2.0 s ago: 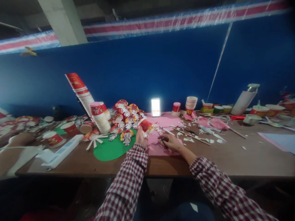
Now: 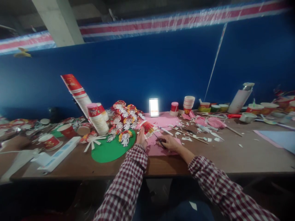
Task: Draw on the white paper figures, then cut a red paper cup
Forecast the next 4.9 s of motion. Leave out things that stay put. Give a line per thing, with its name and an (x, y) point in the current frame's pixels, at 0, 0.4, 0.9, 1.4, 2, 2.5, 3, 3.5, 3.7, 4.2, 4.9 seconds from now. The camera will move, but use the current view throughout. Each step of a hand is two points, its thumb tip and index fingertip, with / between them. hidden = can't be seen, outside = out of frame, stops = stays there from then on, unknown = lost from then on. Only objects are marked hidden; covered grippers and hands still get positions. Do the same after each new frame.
red paper cup: (147, 127) (150, 128) (151, 129) (153, 130) (153, 130) (154, 130) (148, 128) (142, 127) (144, 127) (147, 127) (147, 128)
left hand: (143, 126)/(147, 126) (146, 126)/(149, 128) (147, 127)/(145, 124) (149, 128)/(147, 123) (150, 128)/(148, 124) (151, 129)/(149, 125) (145, 127)/(143, 124) (139, 125)/(143, 125) (141, 126)/(144, 126) (145, 126)/(147, 128) (144, 126)/(145, 125)

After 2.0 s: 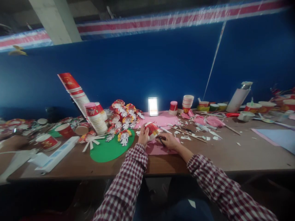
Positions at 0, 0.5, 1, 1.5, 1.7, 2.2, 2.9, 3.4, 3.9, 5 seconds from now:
red paper cup: (152, 129) (152, 129) (147, 127) (141, 127) (143, 127) (146, 127) (146, 127) (146, 127) (149, 127) (152, 128)
left hand: (149, 127)/(147, 123) (150, 128)/(148, 124) (144, 126)/(142, 123) (137, 125)/(142, 124) (140, 125)/(143, 125) (144, 125)/(145, 127) (143, 125)/(144, 124) (143, 125)/(141, 123) (146, 126)/(144, 124) (148, 126)/(146, 124)

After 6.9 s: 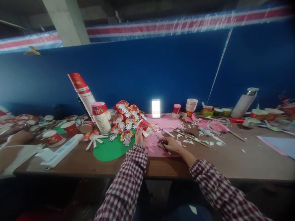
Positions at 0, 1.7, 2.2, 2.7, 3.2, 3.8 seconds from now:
red paper cup: (145, 127) (150, 127) (152, 128) (154, 129) (156, 129) (156, 130)
left hand: (143, 126)/(144, 126) (149, 127)/(148, 128) (150, 128)/(146, 123) unknown

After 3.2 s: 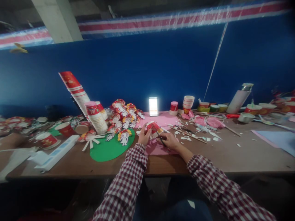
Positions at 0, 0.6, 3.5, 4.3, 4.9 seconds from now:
red paper cup: (153, 128) (154, 128) (145, 126) (146, 125) (147, 126)
left hand: (152, 129)/(148, 123) (153, 129)/(149, 123) (143, 125)/(138, 122) stops

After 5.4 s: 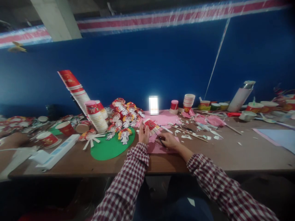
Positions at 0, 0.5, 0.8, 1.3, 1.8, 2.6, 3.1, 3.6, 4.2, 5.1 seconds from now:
red paper cup: (152, 126) (152, 126) (153, 126) (153, 126) (154, 127) (152, 127) (148, 128) (145, 128) stops
black-handled scissors: (159, 137) (160, 136) (160, 136) (160, 136) (161, 136) (160, 135) (163, 129) (166, 128) (167, 125) (171, 125)
right hand: (155, 141)/(158, 142) (155, 140)/(157, 141) (156, 139)/(157, 140) (156, 139)/(157, 139) (156, 138)/(159, 140) (157, 139)/(158, 140) (160, 133)/(160, 129) (163, 131)/(170, 122) (170, 130)/(171, 126) (173, 128)/(175, 124)

